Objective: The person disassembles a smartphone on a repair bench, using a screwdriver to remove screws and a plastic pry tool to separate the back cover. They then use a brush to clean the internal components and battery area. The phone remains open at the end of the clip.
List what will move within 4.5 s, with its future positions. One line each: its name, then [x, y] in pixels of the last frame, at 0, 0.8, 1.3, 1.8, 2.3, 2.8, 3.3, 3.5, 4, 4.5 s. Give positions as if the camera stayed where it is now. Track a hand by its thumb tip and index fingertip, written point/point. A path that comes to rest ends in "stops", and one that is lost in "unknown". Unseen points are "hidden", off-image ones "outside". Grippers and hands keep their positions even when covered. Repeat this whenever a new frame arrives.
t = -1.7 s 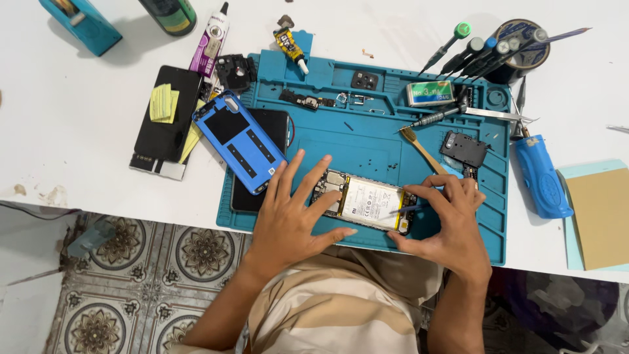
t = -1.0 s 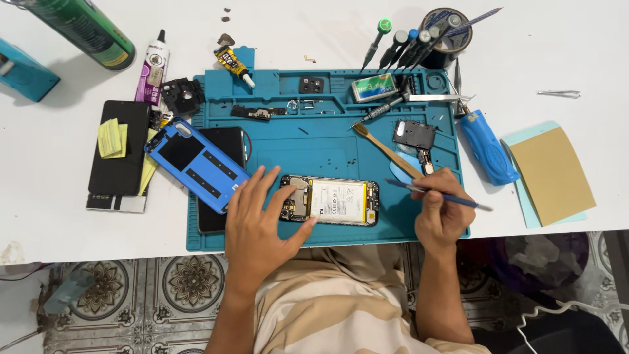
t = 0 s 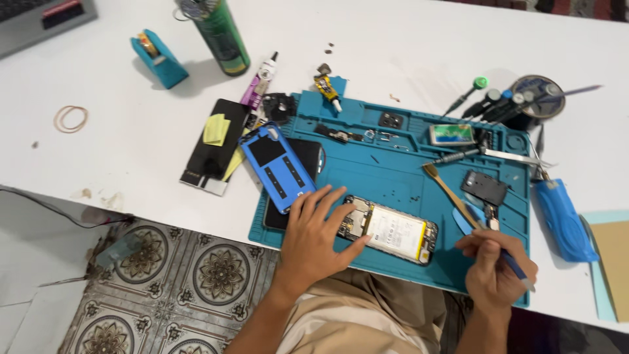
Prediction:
opened smartphone with exposed battery: [387, 230] [383, 235] [382, 236] [381, 235] [386, 235] [401, 244] [420, 235] [389, 215] [374, 204] [357, 191]
thin dark blue pry tool: [509, 260] [492, 255] [472, 246] [437, 232] [438, 230] [455, 237] [488, 242] [455, 238] [489, 228] [504, 241]
wooden-handled brush: [453, 197] [453, 197] [453, 197] [453, 197] [453, 197] [453, 197] [453, 197] [453, 197] [455, 205] [448, 217]
left hand: [365, 238]/[350, 207] [359, 239]/[342, 212] [359, 240]/[343, 214] [359, 242]/[343, 214] [366, 247]/[348, 216] [377, 253]/[364, 218] [397, 254]/[392, 205] [400, 242]/[388, 195] [362, 203]/[376, 178] [362, 205]/[358, 169]
right hand: [486, 238]/[479, 232] [466, 231]/[467, 230] [431, 247]/[446, 227] [403, 270]/[417, 228] [405, 270]/[420, 238] [417, 277]/[442, 252] [431, 272]/[468, 248] [406, 263]/[435, 241] [463, 228]/[475, 219] [475, 233]/[485, 231]

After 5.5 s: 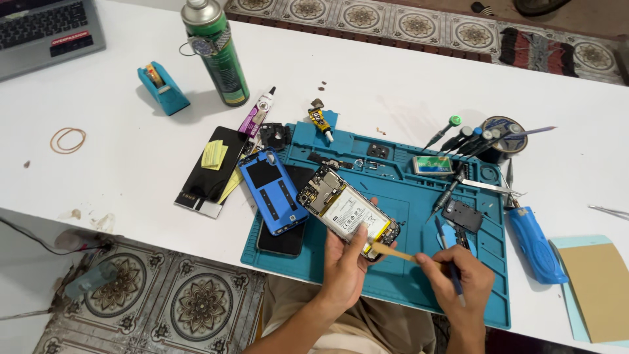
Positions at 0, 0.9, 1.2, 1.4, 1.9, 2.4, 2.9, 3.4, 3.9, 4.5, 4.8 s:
opened smartphone with exposed battery: [349, 212] [348, 213] [351, 213] [353, 212] [332, 210] [343, 211] [388, 230] [399, 242] [407, 253] [388, 238] [399, 241]
thin dark blue pry tool: [451, 267] [458, 264] [463, 262] [452, 260] [439, 265] [448, 261] [471, 270] [468, 277] [470, 279] [469, 273] [476, 270]
wooden-handled brush: [409, 258] [420, 246] [425, 241] [418, 241] [398, 252] [414, 239] [431, 243] [427, 252] [428, 253] [427, 248] [435, 245]
left hand: [362, 227]/[355, 199] [355, 226]/[356, 201] [359, 226]/[360, 199] [360, 229]/[361, 200] [350, 225]/[337, 196] [360, 227]/[350, 196] [395, 251]/[399, 226] [404, 268]/[412, 244] [409, 278]/[419, 255] [395, 266]/[406, 240] [406, 273]/[415, 244]
right hand: [421, 255]/[436, 262] [434, 245]/[442, 252] [441, 241]/[443, 250] [433, 250]/[436, 250] [415, 259]/[417, 255] [427, 247]/[433, 248] [445, 249]/[446, 252] [439, 258]/[443, 258] [437, 258]/[443, 261] [441, 254]/[445, 259] [449, 252]/[452, 258]

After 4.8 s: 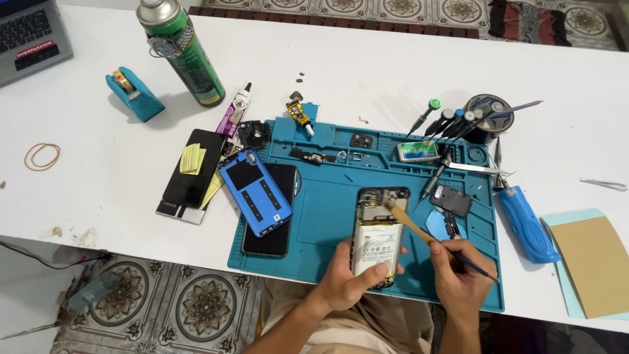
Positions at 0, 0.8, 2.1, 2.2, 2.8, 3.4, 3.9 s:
opened smartphone with exposed battery: [379, 236] [382, 240] [386, 243] [394, 248] [368, 237] [357, 228] [362, 229]
thin dark blue pry tool: [463, 259] [460, 263] [460, 264] [462, 263] [461, 260] [457, 259] [444, 260]
wooden-handled brush: [423, 234] [417, 239] [416, 246] [421, 245] [418, 239] [415, 238] [404, 243]
left hand: [387, 269]/[398, 238] [391, 279]/[401, 253] [391, 279]/[400, 245] [395, 287]/[403, 255] [373, 266]/[387, 236] [350, 245]/[373, 218] [360, 246]/[379, 225]
right hand: [434, 242]/[439, 247] [428, 246]/[432, 252] [423, 249]/[428, 255] [426, 248]/[431, 253] [429, 244]/[434, 251] [424, 244]/[430, 251] [415, 248]/[424, 255]

